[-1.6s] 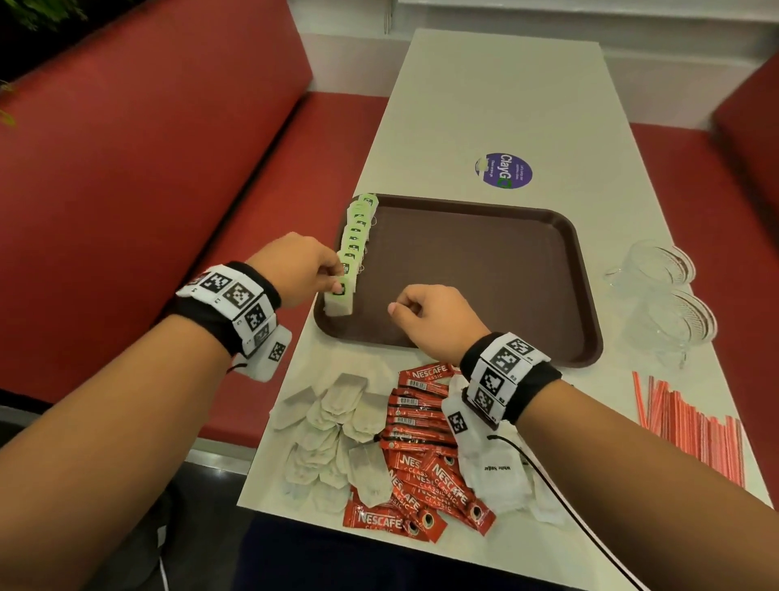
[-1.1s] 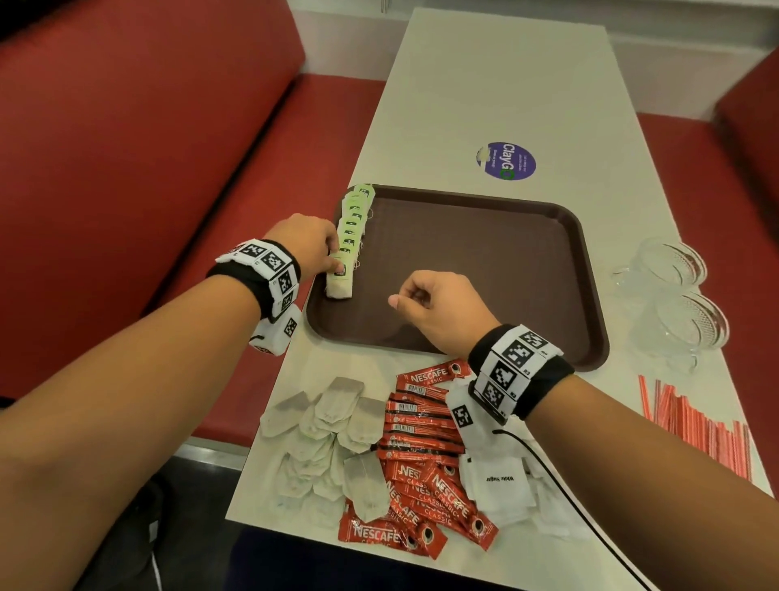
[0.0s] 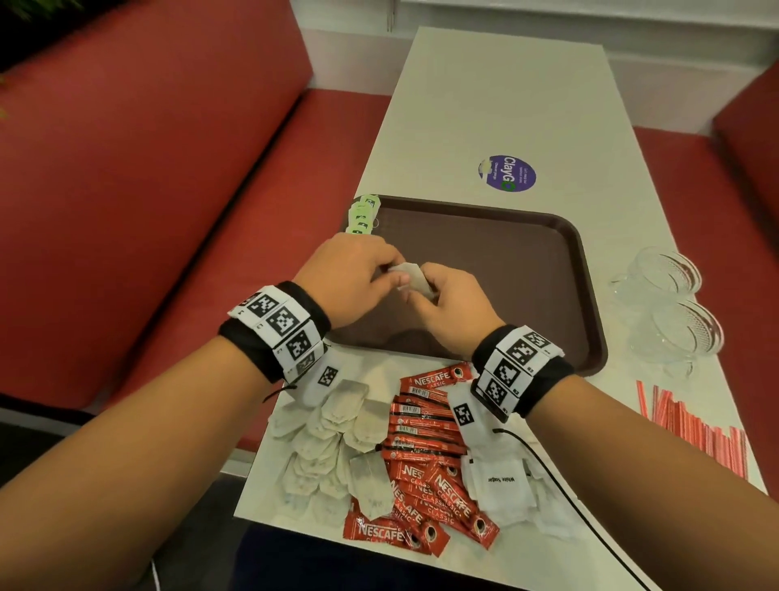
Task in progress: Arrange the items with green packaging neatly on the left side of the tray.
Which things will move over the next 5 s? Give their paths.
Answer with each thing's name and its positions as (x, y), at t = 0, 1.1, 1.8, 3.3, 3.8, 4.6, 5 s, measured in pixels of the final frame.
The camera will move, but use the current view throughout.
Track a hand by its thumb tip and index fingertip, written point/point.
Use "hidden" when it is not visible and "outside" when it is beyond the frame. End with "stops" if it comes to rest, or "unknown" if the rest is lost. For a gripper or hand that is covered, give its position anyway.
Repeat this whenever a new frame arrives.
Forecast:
green-tagged tea bag: (411, 278) (351, 270) (348, 287) stops
green-tagged tea bag: hidden hidden hidden (361, 362) (387, 381) (399, 343) (403, 330)
green-tagged tea bag: (288, 417) (288, 417) (288, 417) (288, 417) (293, 401) (370, 342) (374, 324)
left hand: (410, 274)/(403, 274) (345, 271)/(348, 257) (347, 306)/(341, 288) (355, 368)/(357, 358) (289, 420)/(274, 393) (372, 350)/(379, 353) (372, 323)/(380, 320)
right hand: (403, 290)/(412, 298) (360, 287)/(366, 295) (372, 304)/(359, 306) (361, 367)/(377, 385) (383, 387)/(404, 392) (372, 353)/(370, 341) (378, 333)/(374, 333)

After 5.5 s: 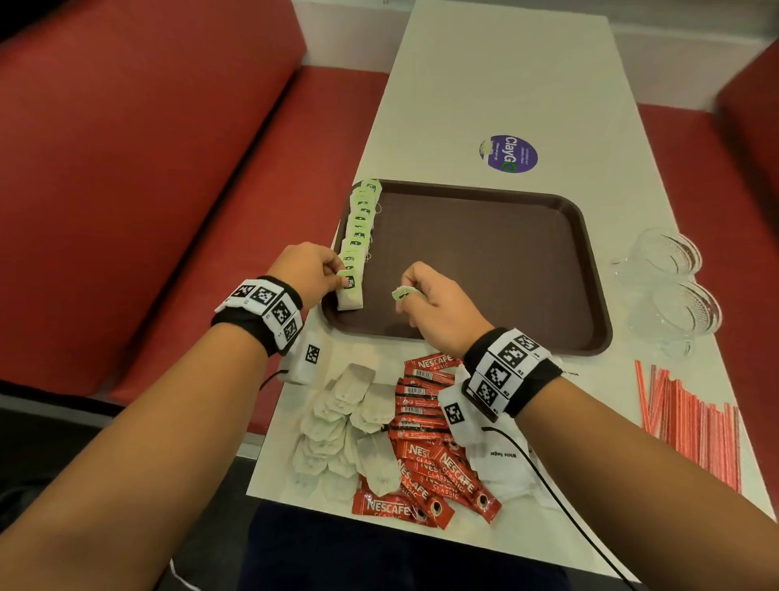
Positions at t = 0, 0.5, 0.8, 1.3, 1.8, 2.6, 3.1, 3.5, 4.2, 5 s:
green-tagged tea bag: (404, 294) (396, 293) (396, 298) (388, 281) (345, 307) (354, 301) (349, 298) (349, 298) hidden hidden
green-tagged tea bag: hidden hidden hidden hidden hidden hidden (352, 389) (358, 375) (371, 325) (349, 300)
green-tagged tea bag: hidden hidden hidden hidden hidden hidden hidden hidden (397, 343) (410, 303)
green-tagged tea bag: hidden hidden hidden hidden hidden hidden hidden hidden (402, 324) (412, 302)
left hand: (348, 282)/(342, 278) (347, 311)/(348, 294) (356, 298)/(347, 287) (390, 267)/(387, 272) (351, 285)/(352, 289) (367, 309)/(360, 303) (351, 410)/(359, 381) (359, 369)/(360, 368) (370, 312)/(374, 318) (347, 280)/(350, 278)
right hand: (403, 293)/(407, 299) (396, 292)/(398, 295) (395, 289)/(396, 287) (382, 290)/(390, 292) (398, 337)/(397, 328) (397, 337)/(394, 324) (389, 423)/(370, 403) (383, 400)/(387, 392) (381, 336)/(375, 331) (397, 295)/(395, 309)

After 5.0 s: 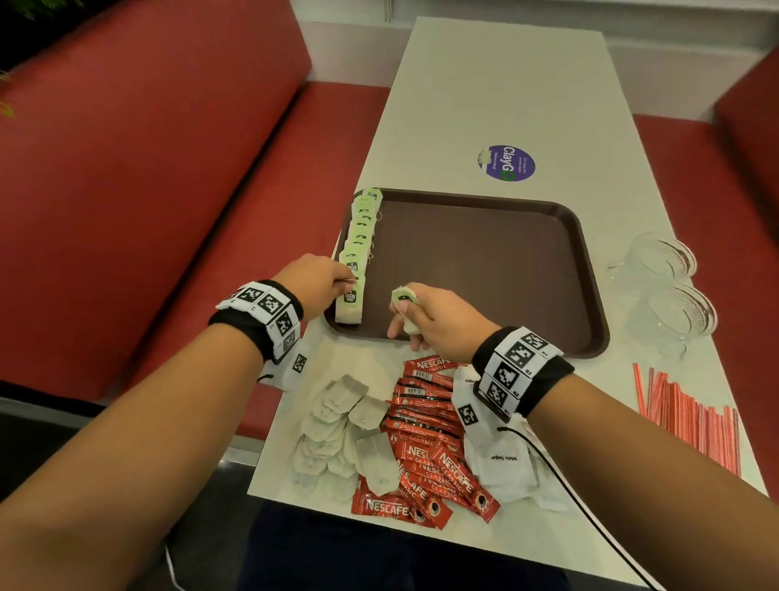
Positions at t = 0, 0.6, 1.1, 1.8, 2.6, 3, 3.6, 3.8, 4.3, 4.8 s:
green-tagged tea bag: (403, 299) (410, 294) (423, 254) (399, 196) (398, 178) (398, 178) hidden hidden hidden hidden
green-tagged tea bag: (410, 305) (417, 295) (431, 271) (444, 254) (436, 237) (440, 230) (388, 210) stops
left hand: (348, 284)/(350, 283) (362, 303)/(342, 300) (414, 263)/(410, 263) (393, 196)/(385, 192) (420, 188)/(405, 193) (435, 226)/(433, 225) (389, 200)/(385, 194) (386, 199)/(376, 193) (396, 222)/(376, 212) (385, 281)/(378, 280)
right hand: (396, 298)/(393, 312) (406, 297)/(401, 293) (408, 275)/(414, 275) (438, 261)/(439, 260) (431, 242)/(428, 243) (434, 237)/(434, 241) (432, 345)/(427, 332) (433, 343)/(429, 337) (432, 349)/(428, 343) (396, 378)/(394, 354)

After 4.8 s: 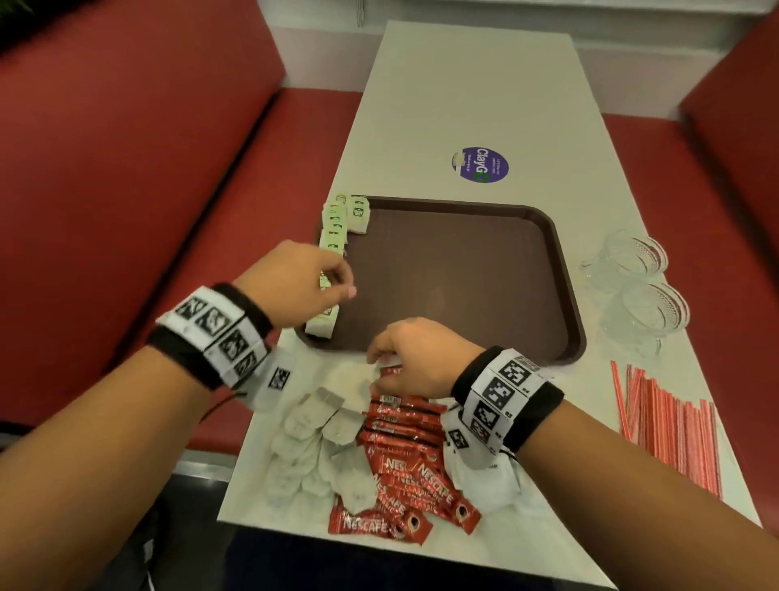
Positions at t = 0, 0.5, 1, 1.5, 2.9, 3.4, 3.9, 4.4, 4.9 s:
green-tagged tea bag: hidden (318, 411) (331, 357) (371, 310) (364, 223) (361, 223) (359, 223) hidden hidden
green-tagged tea bag: hidden (340, 424) (371, 359) (405, 324) (409, 262) (416, 246) (375, 206) (361, 226) (360, 233)
left hand: (354, 290)/(347, 290) (313, 433)/(316, 411) (323, 344)/(330, 350) (374, 322)/(378, 294) (364, 242)/(361, 230) (416, 236)/(413, 236) (368, 196)/(367, 194) (356, 215)/(347, 211) (371, 225)/(355, 224)
right hand: (369, 391)/(368, 364) (341, 431)/(342, 424) (369, 364)/(380, 370) (370, 328)/(384, 335) (402, 257)/(402, 268) (412, 245)/(408, 247) (394, 292)/(399, 277) (405, 357)/(401, 350) (406, 357)/(402, 352)

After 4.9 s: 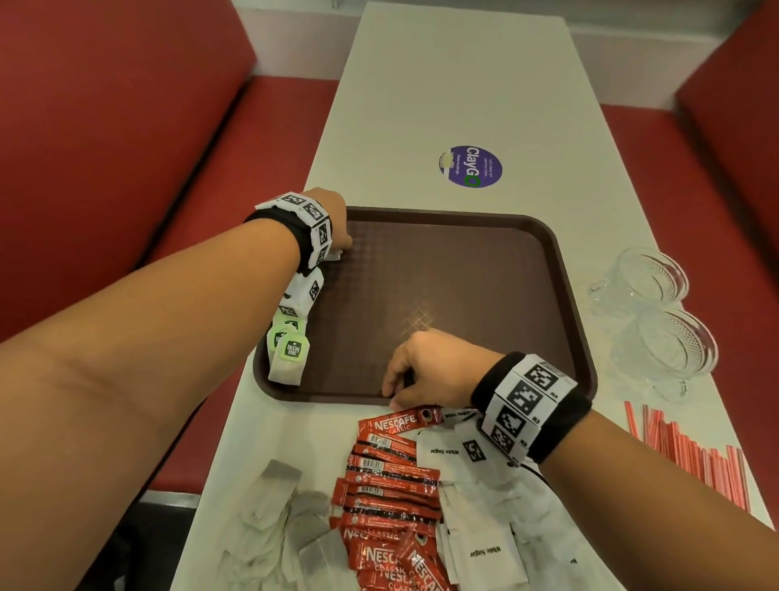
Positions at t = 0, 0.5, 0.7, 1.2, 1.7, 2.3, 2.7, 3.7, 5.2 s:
green-tagged tea bag: hidden hidden (285, 487) (274, 497) (303, 476) (315, 463) (355, 397) (382, 319) (328, 269)
green-tagged tea bag: hidden hidden hidden hidden (250, 540) (281, 473) (313, 399) (331, 258) hidden
left hand: (348, 240)/(329, 240) (320, 395)/(316, 394) (283, 496)/(283, 475) (270, 489)/(276, 485) (248, 578)/(263, 530) (283, 482)/(289, 470) (310, 410)/(322, 398) (335, 246)/(315, 236) (321, 255)/(321, 245)
right hand: (390, 405)/(385, 398) (331, 471)/(333, 441) (298, 531)/(299, 509) (284, 521)/(288, 468) (299, 489)/(319, 497) (281, 487)/(288, 468) (315, 404)/(331, 420) (374, 312)/(374, 315) (370, 407)/(363, 393)

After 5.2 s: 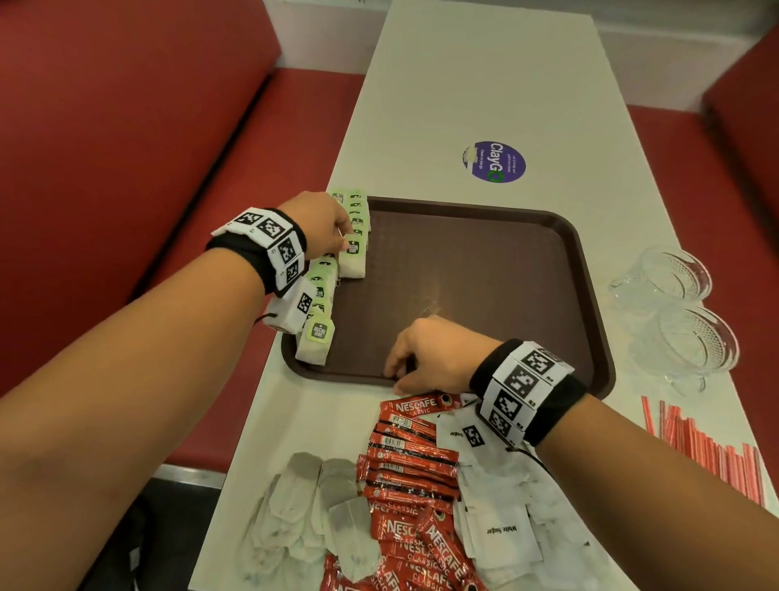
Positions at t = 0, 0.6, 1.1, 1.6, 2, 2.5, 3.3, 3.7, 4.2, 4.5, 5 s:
green-tagged tea bag: (354, 537) (354, 537) (354, 537) (355, 540) (355, 489) (384, 470) (396, 374) (401, 319) (410, 301) (406, 297) (408, 293)
green-tagged tea bag: hidden hidden hidden hidden hidden (339, 516) (361, 390) (359, 295) (352, 259) stops
left hand: (348, 242)/(347, 233) (367, 252)/(344, 249) (362, 408)/(359, 410) (350, 569)/(353, 527) (343, 494)/(342, 484) (338, 543)/(352, 502) (350, 369)/(354, 373) (354, 281)/(352, 278) (353, 247)/(346, 236) (362, 243)/(347, 237) (383, 234)/(353, 230)
right hand: (393, 388)/(385, 376) (393, 387)/(386, 377) (367, 473)/(362, 441) (373, 564)/(363, 516) (350, 517)/(359, 498) (387, 469)/(409, 480) (362, 382)/(359, 386) (388, 326)/(387, 305) (403, 301)/(401, 302) (397, 297)/(396, 298) (398, 294)/(398, 293)

